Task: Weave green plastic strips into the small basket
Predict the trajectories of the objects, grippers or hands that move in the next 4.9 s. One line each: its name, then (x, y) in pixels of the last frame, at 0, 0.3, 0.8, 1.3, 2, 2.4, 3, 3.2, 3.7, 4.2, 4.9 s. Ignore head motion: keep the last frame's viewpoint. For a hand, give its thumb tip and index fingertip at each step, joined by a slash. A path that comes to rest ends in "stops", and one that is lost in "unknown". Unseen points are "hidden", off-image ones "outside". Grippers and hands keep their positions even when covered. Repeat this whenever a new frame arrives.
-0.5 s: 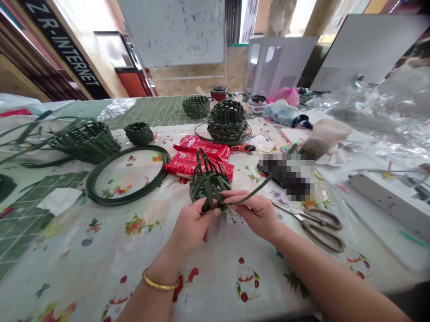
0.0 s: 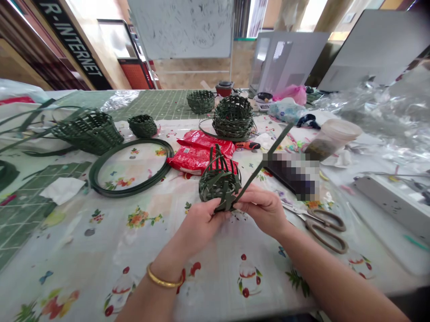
small unfinished green woven basket: (220, 182) (222, 183) (225, 187) (210, 180) (209, 177) (209, 175) (209, 175) (210, 175) (209, 177) (203, 175) (201, 177)
long green plastic strip: (261, 166) (279, 224) (270, 161) (268, 181) (258, 201) (250, 199) (269, 210) (271, 211) (230, 204) (231, 205) (257, 232)
left hand: (228, 212)/(232, 211) (228, 215)/(233, 216) (230, 207)/(230, 207) (216, 198)/(216, 198) stops
right hand: (234, 206)/(231, 204) (235, 204)/(233, 203) (248, 182)/(256, 192) (261, 177)/(265, 182) (253, 203)/(257, 194) (255, 228)/(251, 214) (222, 197)/(234, 205) (221, 197)/(235, 206) (220, 201)/(225, 210) (237, 199)/(235, 198) (257, 188)/(270, 170)

